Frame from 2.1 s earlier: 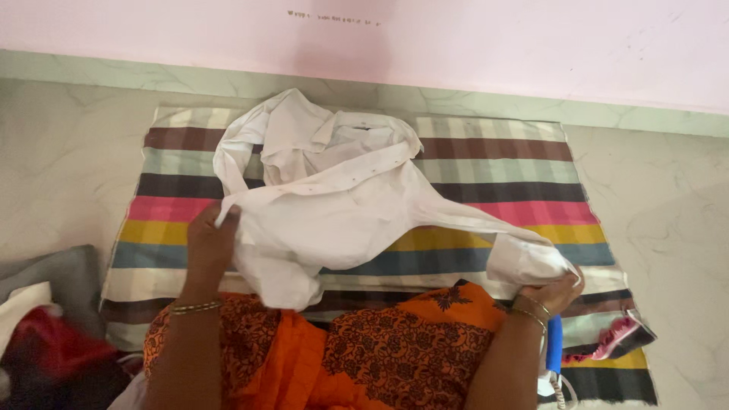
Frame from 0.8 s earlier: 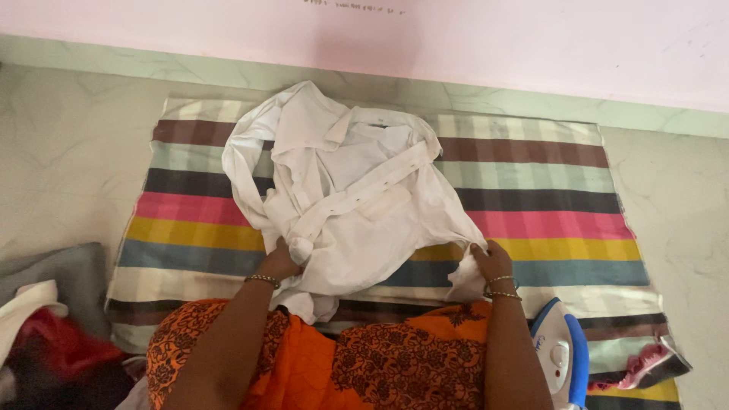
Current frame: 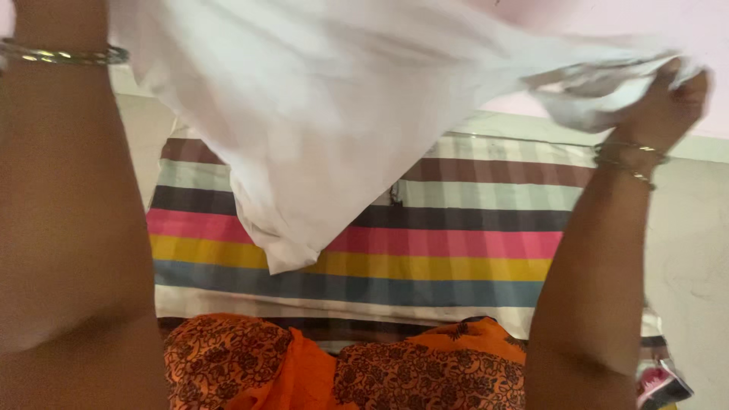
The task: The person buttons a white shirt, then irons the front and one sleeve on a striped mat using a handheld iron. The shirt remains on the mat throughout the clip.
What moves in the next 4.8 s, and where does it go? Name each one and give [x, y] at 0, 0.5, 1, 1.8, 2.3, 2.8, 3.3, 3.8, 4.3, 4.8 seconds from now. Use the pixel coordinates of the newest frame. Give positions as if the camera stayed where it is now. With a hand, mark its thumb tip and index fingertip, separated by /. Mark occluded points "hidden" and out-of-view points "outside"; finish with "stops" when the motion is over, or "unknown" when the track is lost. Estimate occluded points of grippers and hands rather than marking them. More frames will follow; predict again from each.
white button-up shirt: [319, 97] [389, 213] [394, 222] [401, 231] [404, 238] [394, 243] [392, 237] [389, 240] [389, 236] [390, 234]
left hand: [160, 28]/[134, 19] [302, 262]/[305, 246] [359, 293]/[361, 279] [360, 286]/[367, 249] [365, 277]/[373, 270] [364, 366]/[362, 360] [339, 262]/[327, 230] [270, 235]/[269, 230] [336, 248]/[310, 226] [269, 233]/[260, 216]
right hand: [675, 60]/[677, 67] [601, 247]/[608, 251] [492, 269]/[500, 248] [523, 336]/[520, 307] [547, 355]/[546, 335] [475, 326]/[469, 309] [414, 350]/[413, 334] [365, 364]/[372, 354] [355, 360]/[353, 352] [353, 363]/[354, 354]

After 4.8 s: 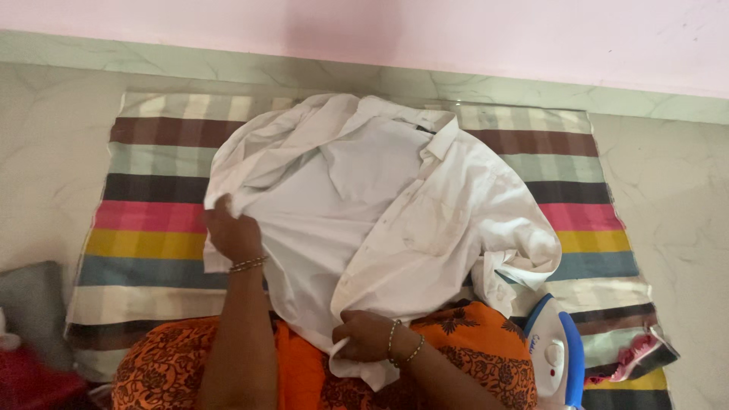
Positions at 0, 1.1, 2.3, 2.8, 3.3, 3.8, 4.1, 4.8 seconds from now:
white button-up shirt: [376, 216] [354, 216] [354, 217] [350, 212] [346, 188] [333, 155] [352, 205] [357, 206]
left hand: [238, 219]/[226, 199] [338, 276]/[318, 252] [350, 261]/[343, 245] [346, 362]/[350, 313] [297, 207]/[301, 190] [250, 224]/[255, 201] [345, 336]/[346, 318] [359, 361]/[375, 333]
right hand: [339, 360]/[340, 349] [444, 250]/[452, 237] [546, 256]/[544, 249] [563, 250]/[573, 260] [571, 204]/[576, 201] unknown

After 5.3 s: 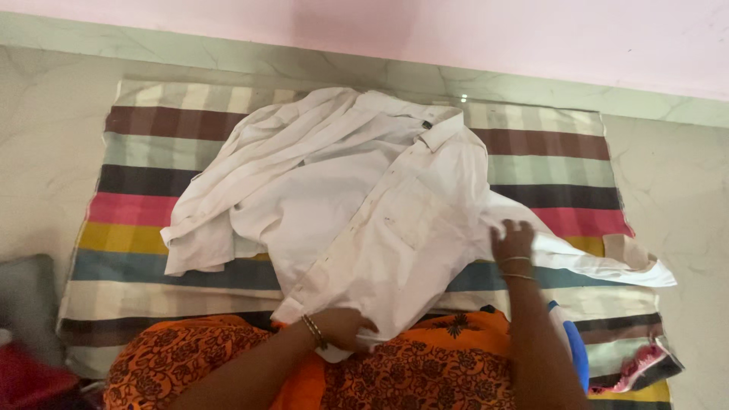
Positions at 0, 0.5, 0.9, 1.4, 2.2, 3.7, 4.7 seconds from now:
blue and white iron: [571, 347] [571, 347] [571, 347] [557, 363] [473, 231] [402, 254] [407, 212]
left hand: [368, 345]/[372, 329] [332, 268]/[317, 252] [310, 257]/[308, 249] [359, 316]/[361, 272] [358, 330]/[355, 272] stops
right hand: [491, 231]/[503, 222] [391, 248]/[397, 223] [406, 261]/[412, 236] [556, 373]/[595, 364] [482, 238]/[491, 201] [408, 249]/[421, 216] [414, 215]/[426, 176]

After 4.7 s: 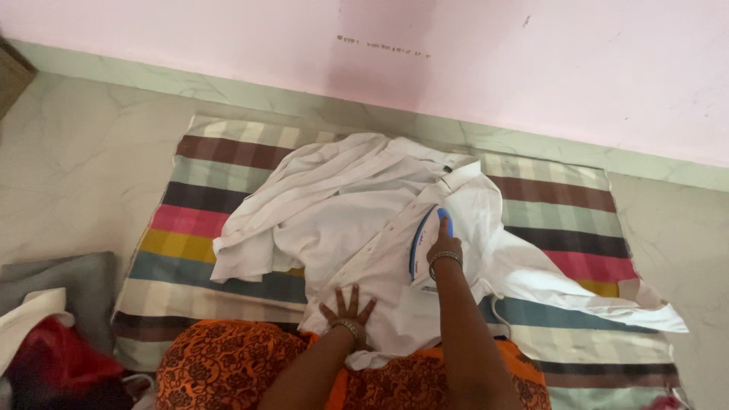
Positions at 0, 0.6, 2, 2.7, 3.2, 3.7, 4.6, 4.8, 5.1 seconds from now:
blue and white iron: [431, 245] [419, 288] [428, 267] [436, 259] [439, 251] [426, 296] [441, 248] [436, 259] [426, 290]
left hand: [376, 355]/[374, 297] [369, 333]/[371, 297] [370, 338]/[374, 296] [370, 343]/[371, 297] [369, 340]/[371, 294] stops
right hand: [435, 250]/[448, 214] [426, 297]/[439, 260] [434, 274]/[446, 236] [444, 267]/[459, 233] [442, 259]/[460, 222] [433, 306]/[444, 263] [443, 255]/[462, 219] [440, 266]/[457, 228] [433, 302]/[444, 259]

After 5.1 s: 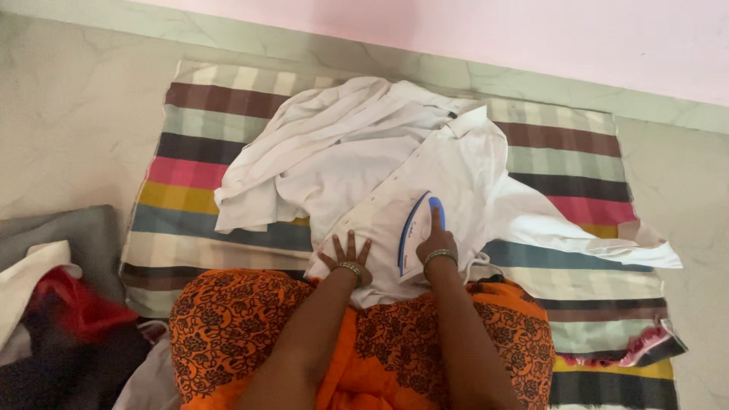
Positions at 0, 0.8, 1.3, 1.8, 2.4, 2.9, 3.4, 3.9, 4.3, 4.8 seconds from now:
blue and white iron: [421, 233] [428, 206] [424, 223] [422, 236] [430, 198] [427, 215] [423, 228] [431, 198] [430, 202] [425, 233]
right hand: [428, 245]/[439, 204] [432, 215]/[450, 179] [428, 230]/[445, 191] [426, 246]/[439, 206] [433, 206]/[450, 169] [431, 223]/[445, 185] [427, 239]/[440, 201] [433, 204]/[452, 170] [434, 207]/[451, 169] [431, 244]/[442, 202]

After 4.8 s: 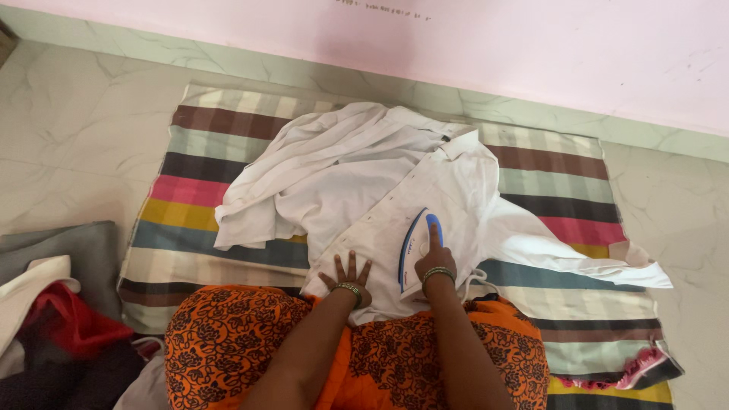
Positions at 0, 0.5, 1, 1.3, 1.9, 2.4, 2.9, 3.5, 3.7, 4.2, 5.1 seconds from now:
blue and white iron: [420, 251] [427, 224] [431, 216] [427, 233] [423, 240] [431, 212] [426, 237] [425, 241] [429, 225] [433, 214] [427, 233]
right hand: [427, 261]/[437, 221] [430, 230]/[447, 196] [432, 219]/[451, 185] [429, 241]/[445, 203] [429, 252]/[443, 214] [433, 216]/[452, 183] [429, 246]/[444, 207] [428, 253]/[442, 215] [432, 233]/[449, 197] [434, 220]/[454, 184] [430, 244]/[445, 207]

